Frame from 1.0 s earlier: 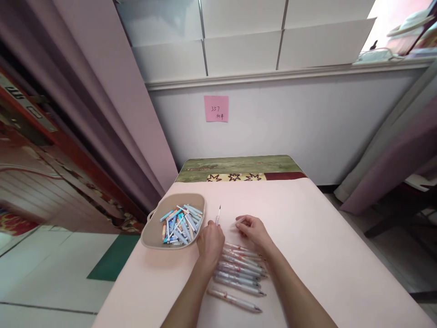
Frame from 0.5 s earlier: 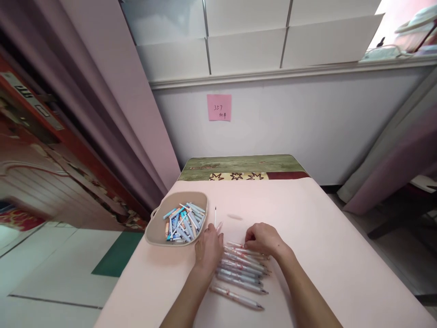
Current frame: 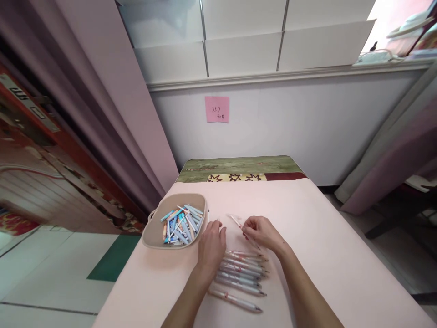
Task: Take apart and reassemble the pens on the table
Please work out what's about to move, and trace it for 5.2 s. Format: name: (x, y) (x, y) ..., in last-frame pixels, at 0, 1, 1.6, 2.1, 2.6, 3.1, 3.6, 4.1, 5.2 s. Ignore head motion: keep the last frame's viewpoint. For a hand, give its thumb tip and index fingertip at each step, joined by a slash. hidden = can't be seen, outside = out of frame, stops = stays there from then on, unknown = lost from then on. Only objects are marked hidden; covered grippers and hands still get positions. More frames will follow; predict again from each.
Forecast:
pink patterned pen: (243, 230) (230, 221) (230, 220) (221, 216) (230, 227) (222, 224) (224, 230) hidden hidden
pink patterned pen: (244, 253) (244, 253) (244, 253) (244, 253) (244, 253) (244, 253) (241, 247) (228, 226) (230, 220)
left hand: (225, 228)/(225, 225) (225, 213)/(222, 215) (224, 213)/(219, 215) (215, 208)/(213, 210) (230, 232)/(230, 238) (222, 225)/(222, 220) (219, 232)/(222, 227) (228, 218)/(226, 219) (226, 212)/(222, 211)
right hand: (243, 230)/(244, 234) (235, 225)/(235, 228) (236, 226)/(239, 228) (239, 231)/(247, 227) (245, 217)/(245, 219) (243, 231)/(242, 230) (252, 248)/(251, 249) (231, 230)/(234, 239) (236, 233)/(241, 228)

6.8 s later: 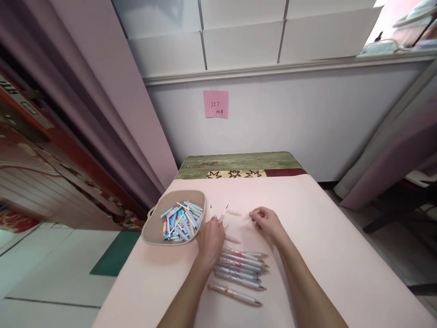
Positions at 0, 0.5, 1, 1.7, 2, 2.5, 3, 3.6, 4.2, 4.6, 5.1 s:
pink patterned pen: (244, 253) (244, 253) (239, 255) (243, 229) (232, 224) (230, 218) (228, 215) (230, 215) (210, 207) (225, 217) (221, 218)
left hand: (220, 223)/(222, 227) (218, 225)/(219, 223) (218, 223)/(222, 225) (230, 222)/(231, 223) (230, 216)/(231, 217) (226, 211)/(227, 214) (221, 209)/(220, 210) (224, 209)/(223, 211) (214, 207)/(212, 208) (228, 221)/(228, 217) (221, 222)/(218, 222)
right hand: (250, 213)/(251, 216) (245, 261)/(247, 253) (243, 269)/(244, 255) (240, 228)/(242, 233) (236, 222)/(238, 235) (237, 221)/(239, 230) (238, 223)/(242, 220) (241, 214)/(239, 229) (243, 220)/(249, 217) (241, 220)/(242, 220) (243, 216)/(246, 216)

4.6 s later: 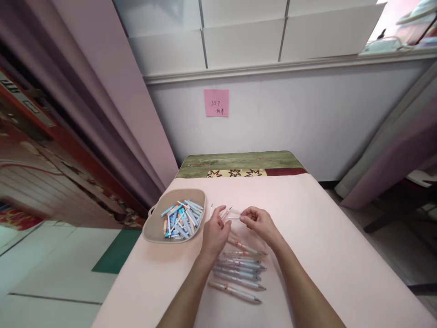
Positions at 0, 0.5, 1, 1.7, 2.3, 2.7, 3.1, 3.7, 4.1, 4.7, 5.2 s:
peach patterned pen: (244, 248) (244, 248) (244, 248) (226, 239) (210, 214) (211, 205) (210, 204) (212, 204) (201, 198) (211, 210) hidden
left hand: (228, 220)/(228, 216) (221, 221)/(218, 221) (212, 248)/(212, 241) (205, 244)/(206, 244) (221, 218)/(225, 215) (221, 206)/(219, 208) (217, 204)/(216, 204) (218, 202)/(217, 203) (209, 199)/(208, 199) (215, 219)/(221, 218) (202, 209)/(206, 210)
right hand: (241, 218)/(242, 219) (243, 215)/(246, 214) (233, 228)/(235, 213) (237, 231)/(238, 232) (227, 222)/(225, 235) (226, 223)/(230, 232) (226, 220)/(226, 230) (230, 219)/(227, 231) (236, 230)/(242, 232) (236, 223)/(236, 224) (248, 254)/(246, 257)

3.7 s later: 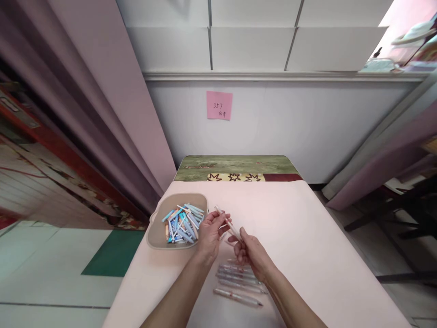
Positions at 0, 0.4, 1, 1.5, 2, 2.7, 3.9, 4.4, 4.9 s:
peach patterned pen: (229, 225) (217, 216) (223, 225) hidden hidden hidden hidden hidden hidden
pink patterned pen: (243, 261) (243, 261) (243, 261) (242, 261) (237, 234) (229, 228) (221, 219) hidden hidden
left hand: (226, 215)/(224, 214) (218, 211)/(215, 209) (221, 228)/(226, 227) (211, 221)/(214, 221) (238, 227)/(238, 224) (224, 214)/(222, 217) (216, 227)/(223, 218) (222, 228)/(226, 228) (221, 243)/(229, 237)
right hand: (238, 231)/(234, 240) (243, 240)/(247, 241) (240, 231)/(239, 232) (253, 262)/(251, 264) (242, 236)/(236, 247) (236, 231)/(233, 243) (247, 235)/(246, 241) (246, 239)/(246, 245) (248, 231)/(250, 229)

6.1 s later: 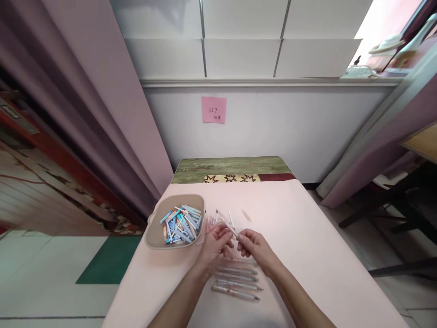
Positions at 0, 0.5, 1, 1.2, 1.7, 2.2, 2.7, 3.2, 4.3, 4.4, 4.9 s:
lavender patterned pen: (233, 231) (227, 225) (225, 223) (226, 224) (221, 219) (225, 228) hidden hidden hidden hidden hidden
pale blue patterned pen: (239, 260) (239, 260) (239, 260) (239, 260) (239, 260) (239, 260) (239, 260) (245, 261) (228, 246) (227, 243) (232, 231)
left hand: (231, 232)/(230, 226) (230, 219)/(229, 219) (226, 216)/(225, 216) (227, 216)/(226, 216) (224, 223)/(222, 216) (227, 232)/(230, 233) (221, 230)/(224, 225) (229, 247)/(232, 247) (221, 223)/(222, 229) (221, 220)/(221, 227) (231, 223)/(230, 223)
right hand: (240, 235)/(240, 243) (234, 228)/(235, 236) (235, 227)/(233, 234) (236, 225)/(231, 236) (244, 225)/(245, 233) (240, 234)/(241, 239) (247, 224)/(246, 220) (249, 226)/(246, 226) (237, 223)/(235, 224) (237, 220)/(235, 224) (232, 239)/(236, 242)

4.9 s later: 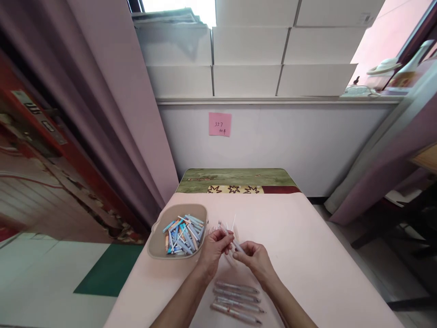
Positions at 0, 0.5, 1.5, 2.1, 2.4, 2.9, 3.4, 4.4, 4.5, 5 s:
pale blue patterned pen: (233, 241) (234, 239) (224, 230) (221, 225) hidden hidden hidden hidden hidden hidden
gray-blue patterned pen: (237, 287) (237, 287) (237, 287) (237, 287) (237, 287) (235, 287) (229, 244) (228, 234) (228, 234) (221, 233)
left hand: (233, 235)/(232, 235) (231, 229)/(230, 229) (226, 236)/(225, 225) (216, 233)/(219, 233) (213, 245)/(219, 243) (212, 253)/(219, 250) (229, 239)/(230, 234) (227, 227)/(226, 226) (227, 228)/(226, 227) (225, 225)/(218, 232)
right hand: (234, 251)/(238, 255) (241, 241)/(238, 251) (248, 244)/(251, 247) (252, 239)/(253, 242) (246, 253)/(245, 256) (252, 287)/(248, 288) (236, 248)/(233, 256) (236, 238)/(232, 244) (236, 238)/(233, 249) (237, 247)/(242, 249)

